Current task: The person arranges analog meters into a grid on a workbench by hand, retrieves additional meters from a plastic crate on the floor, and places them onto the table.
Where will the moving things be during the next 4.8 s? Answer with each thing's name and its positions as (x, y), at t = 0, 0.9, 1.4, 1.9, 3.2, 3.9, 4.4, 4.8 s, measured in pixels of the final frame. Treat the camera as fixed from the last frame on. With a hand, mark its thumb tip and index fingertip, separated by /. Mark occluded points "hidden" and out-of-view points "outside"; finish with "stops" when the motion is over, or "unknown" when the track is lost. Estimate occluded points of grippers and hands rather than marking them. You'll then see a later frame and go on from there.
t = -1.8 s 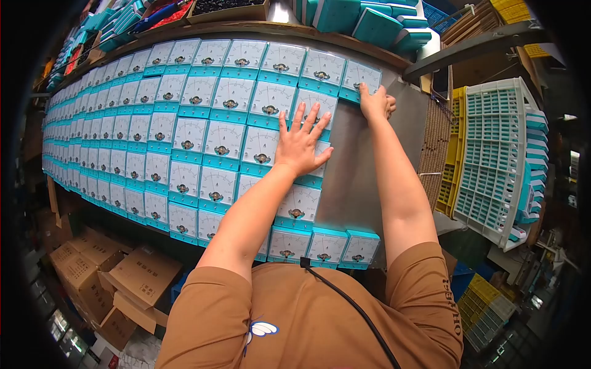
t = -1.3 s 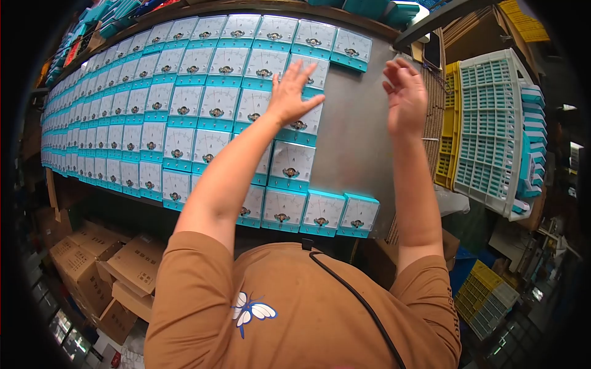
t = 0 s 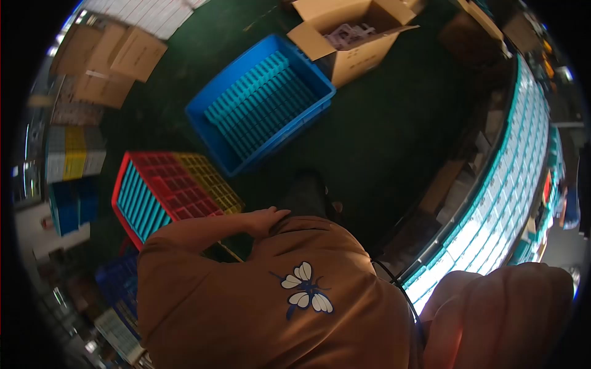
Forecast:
row of teal analog meters: hidden (256, 73) (256, 73) (257, 73) (278, 98) (269, 101) (255, 72) (413, 127)
left hand: (272, 244)/(288, 212) (238, 153)/(243, 153) (242, 93)/(239, 93) (242, 86)/(233, 87) (263, 103)/(250, 106) (254, 107)/(239, 113) (228, 87)/(205, 84) (356, 93)/(336, 52)

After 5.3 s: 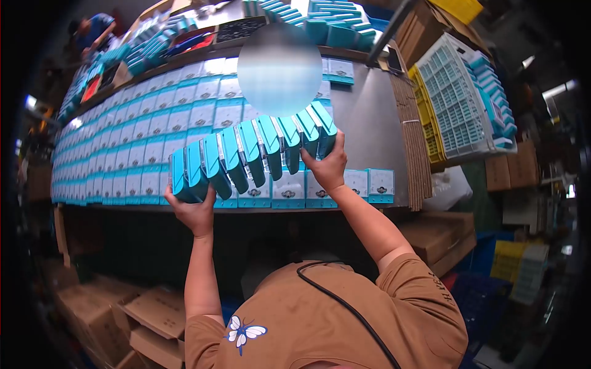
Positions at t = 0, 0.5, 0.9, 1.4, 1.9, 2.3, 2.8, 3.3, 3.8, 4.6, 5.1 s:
row of teal analog meters: (252, 152) (267, 111) (252, 118) (248, 120) (255, 115) (255, 115) (255, 115) (255, 115) (239, 113) (227, 118) (227, 118)
teal analog meter with white dial: hidden hidden (319, 102) (354, 99) (350, 88) (352, 92) (350, 93) (344, 93) stops
teal analog meter with white dial: hidden hidden (338, 98) (363, 116) (365, 115) (381, 124) (381, 77) (365, 75) stops
teal analog meter with white dial: hidden hidden hidden hidden hidden hidden hidden hidden (282, 104) (348, 121) (348, 121)
teal analog meter with white dial: hidden hidden hidden hidden hidden hidden hidden hidden (298, 107) (369, 98) (370, 98)
left hand: (210, 183)/(173, 181) (229, 135)/(200, 127) (228, 142)/(198, 134) (226, 145)/(195, 146) (307, 155)/(299, 148) (357, 95)/(343, 79) (346, 97)/(359, 79) (291, 86)/(289, 66) (278, 110)/(284, 80) (298, 111)/(304, 84) (268, 118)/(269, 85)
right hand: (303, 150)/(331, 126) (304, 116)/(330, 99) (324, 112)/(345, 101) (360, 106)/(363, 114) (370, 116)/(372, 123) (387, 128)/(386, 131) (385, 82)/(395, 82) (364, 88)/(368, 80) (303, 110)/(303, 101) (365, 105)/(368, 99) (278, 113)/(287, 99)

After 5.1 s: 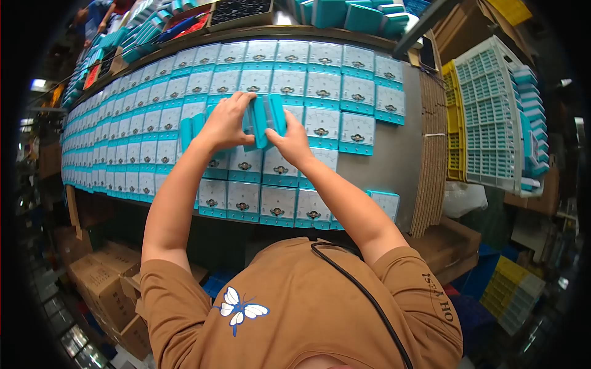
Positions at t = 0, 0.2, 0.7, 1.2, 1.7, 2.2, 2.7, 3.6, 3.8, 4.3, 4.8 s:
row of teal analog meters: (203, 129) (203, 129) (203, 129) (206, 133) (203, 133) (219, 127) (321, 145) (430, 183) (439, 173) hidden hidden
teal analog meter with white dial: (258, 122) (344, 152) (356, 171) stops
teal analog meter with white dial: (275, 116) (370, 141) (389, 141) stops
teal analog meter with white dial: hidden hidden hidden (220, 128) (249, 123) (388, 175) (388, 180) stops
teal analog meter with white dial: hidden hidden hidden hidden hidden hidden hidden (427, 174) (435, 161) (436, 105) (421, 109)
teal analog meter with white dial: hidden hidden hidden hidden hidden hidden hidden (424, 190) (433, 182) (432, 161) (414, 143)
left hand: (251, 137)/(254, 95) (339, 166)/(342, 123) (357, 177)/(367, 144) (196, 144)/(204, 106) (211, 138)/(193, 112) (219, 129)/(199, 104) (312, 157)/(303, 110) (415, 189)/(429, 153) (415, 168)/(443, 155) (435, 111)/(447, 92) (408, 116)/(425, 100)
right hand: (264, 132)/(279, 108) (384, 152)/(391, 135) (394, 152)/(408, 145) (222, 132)/(238, 116) (262, 124)/(271, 110) (404, 182)/(405, 177) (394, 189)/(410, 180) (427, 182)/(428, 166) (446, 179)/(434, 161) (447, 160)/(438, 155) (413, 143)/(432, 135)

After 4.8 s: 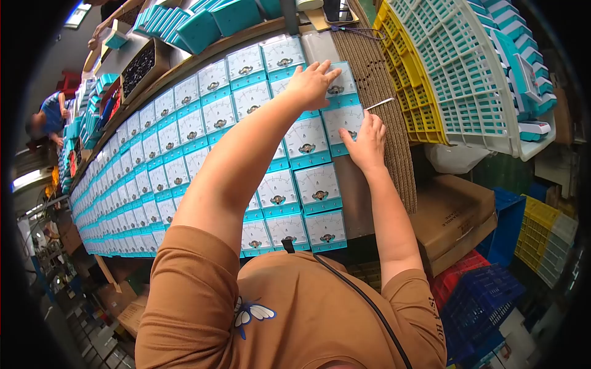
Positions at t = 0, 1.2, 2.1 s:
teal analog meter with white dial: (345, 129) (343, 136) (335, 140)
left hand: (323, 101)/(340, 70) (128, 367)/(134, 349) unknown
right hand: (342, 131)/(367, 110) (333, 89)/(345, 70) (341, 139)/(339, 129)

